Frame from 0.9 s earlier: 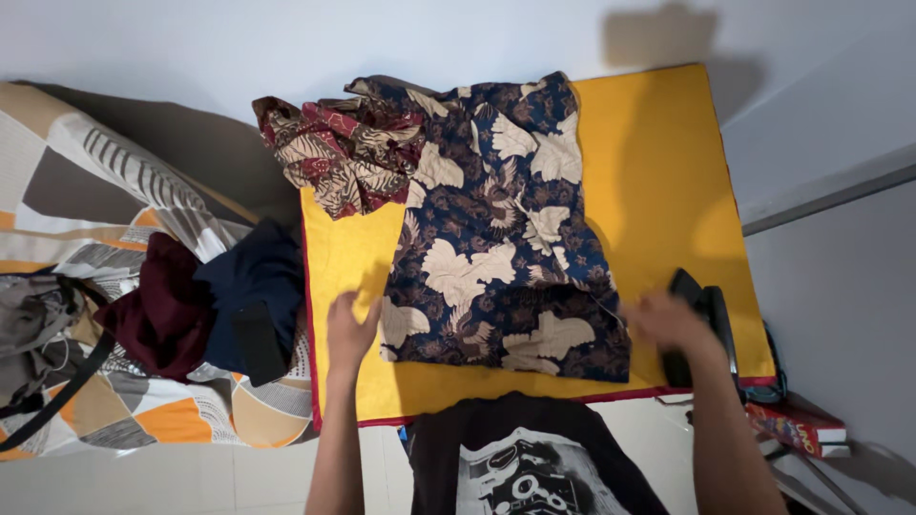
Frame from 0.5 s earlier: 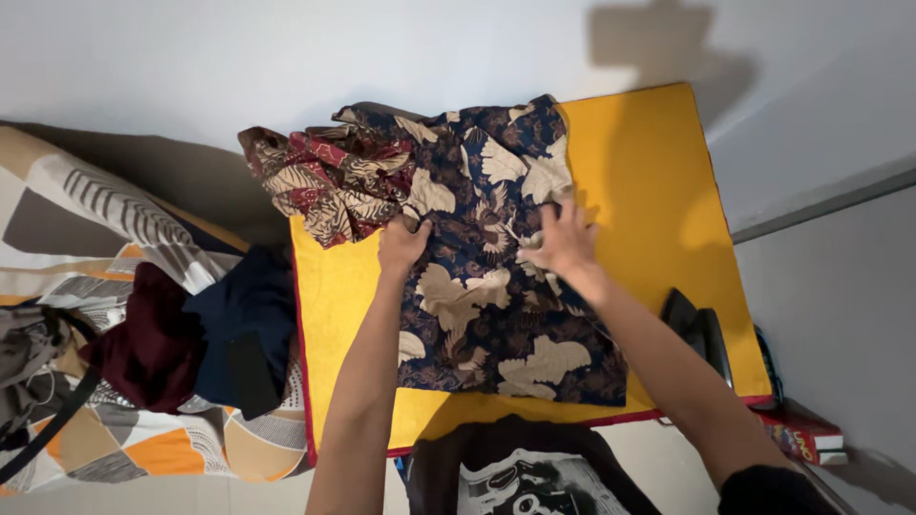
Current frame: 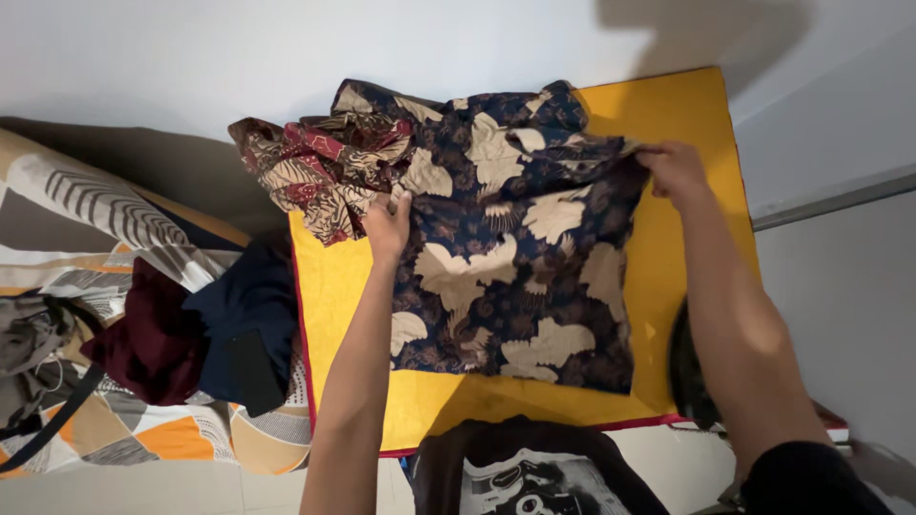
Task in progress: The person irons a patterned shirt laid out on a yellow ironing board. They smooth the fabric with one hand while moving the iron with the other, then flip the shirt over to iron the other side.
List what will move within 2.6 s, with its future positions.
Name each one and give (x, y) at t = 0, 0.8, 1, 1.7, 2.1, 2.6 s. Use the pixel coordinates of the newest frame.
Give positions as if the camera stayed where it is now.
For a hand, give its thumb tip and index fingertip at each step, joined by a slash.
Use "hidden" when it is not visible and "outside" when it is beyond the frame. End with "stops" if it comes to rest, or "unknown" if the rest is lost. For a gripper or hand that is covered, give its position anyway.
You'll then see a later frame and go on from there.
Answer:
left hand: (407, 194)/(395, 211) (390, 316)/(405, 320) (410, 333)/(420, 317) (466, 328)/(480, 326) (479, 373)/(474, 387) (497, 359)/(500, 324)
right hand: (640, 155)/(643, 158) (481, 379)/(482, 327) (478, 360)/(472, 321) (484, 355)/(477, 322) (493, 381)/(484, 342) (476, 248)/(473, 210)

